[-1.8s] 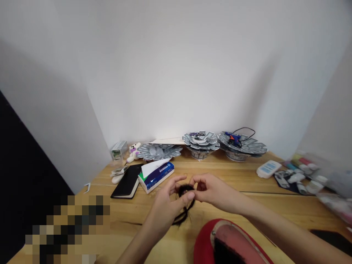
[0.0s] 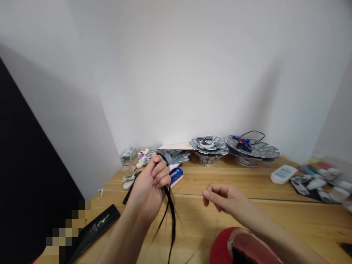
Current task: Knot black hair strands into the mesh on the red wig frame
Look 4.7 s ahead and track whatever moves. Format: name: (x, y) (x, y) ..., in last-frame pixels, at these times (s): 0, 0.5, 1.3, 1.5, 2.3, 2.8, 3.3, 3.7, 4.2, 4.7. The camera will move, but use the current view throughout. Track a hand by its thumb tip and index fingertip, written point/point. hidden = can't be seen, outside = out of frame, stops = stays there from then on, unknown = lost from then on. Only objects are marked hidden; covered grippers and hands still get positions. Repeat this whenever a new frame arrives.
bundle of black hair: (167, 189) (181, 182) (200, 197) (210, 190) (199, 188) (187, 197) (192, 191) (201, 192) (195, 193) (182, 184)
thin lock of black hair: hidden hidden hidden hidden hidden hidden hidden (230, 169) (240, 172) (218, 172)
left hand: (154, 156)/(156, 162) (160, 144)/(162, 149) (221, 170)/(205, 147) (233, 190)/(225, 180) (215, 184)/(204, 200) (220, 183)/(209, 198) (214, 176)/(210, 190) (201, 174)/(204, 181) (197, 175)/(199, 185) (181, 163)/(184, 174)
right hand: (198, 190)/(203, 204) (175, 206)/(176, 186) (208, 163)/(220, 166) (214, 152)/(229, 162) (233, 163)/(232, 169) (240, 174)/(237, 173) (217, 195)/(221, 198) (252, 168)/(250, 180) (292, 140)/(301, 148) (247, 170)/(242, 169)

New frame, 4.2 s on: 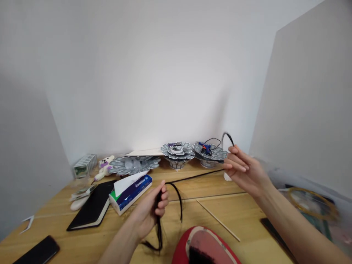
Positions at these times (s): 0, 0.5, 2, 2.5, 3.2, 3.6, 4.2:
bundle of black hair: (159, 202) (145, 194) (107, 185) (105, 217) (115, 239) (122, 240) (139, 245)
thin lock of black hair: (198, 175) (183, 177) (166, 188) (168, 180) (169, 181) (173, 182) (178, 181)
left hand: (163, 182)/(164, 192) (146, 171)/(147, 183) (111, 178)/(104, 194) (122, 193)/(116, 211) (137, 206)/(137, 217) (142, 214)/(142, 224) (148, 205)/(163, 225)
right hand: (230, 147)/(235, 153) (206, 173)/(203, 173) (184, 185)/(188, 195) (193, 166)/(194, 174) (195, 155)/(194, 158) (193, 154)/(194, 156) (190, 154)/(193, 161)

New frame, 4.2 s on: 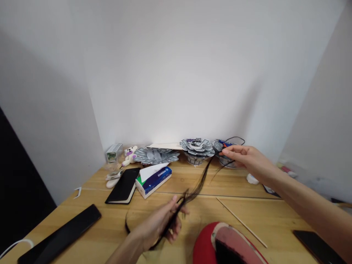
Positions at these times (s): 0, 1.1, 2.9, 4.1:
bundle of black hair: (168, 226) (183, 217) (178, 183) (243, 209)
thin lock of black hair: (205, 175) (240, 174) (299, 178) (251, 171)
left hand: (176, 193)/(188, 213) (178, 178)/(182, 180) (181, 190)/(178, 187) (262, 173)/(248, 190)
right hand: (221, 149)/(222, 157) (283, 137)/(280, 141) (304, 128)/(309, 137) (264, 158)/(267, 165)

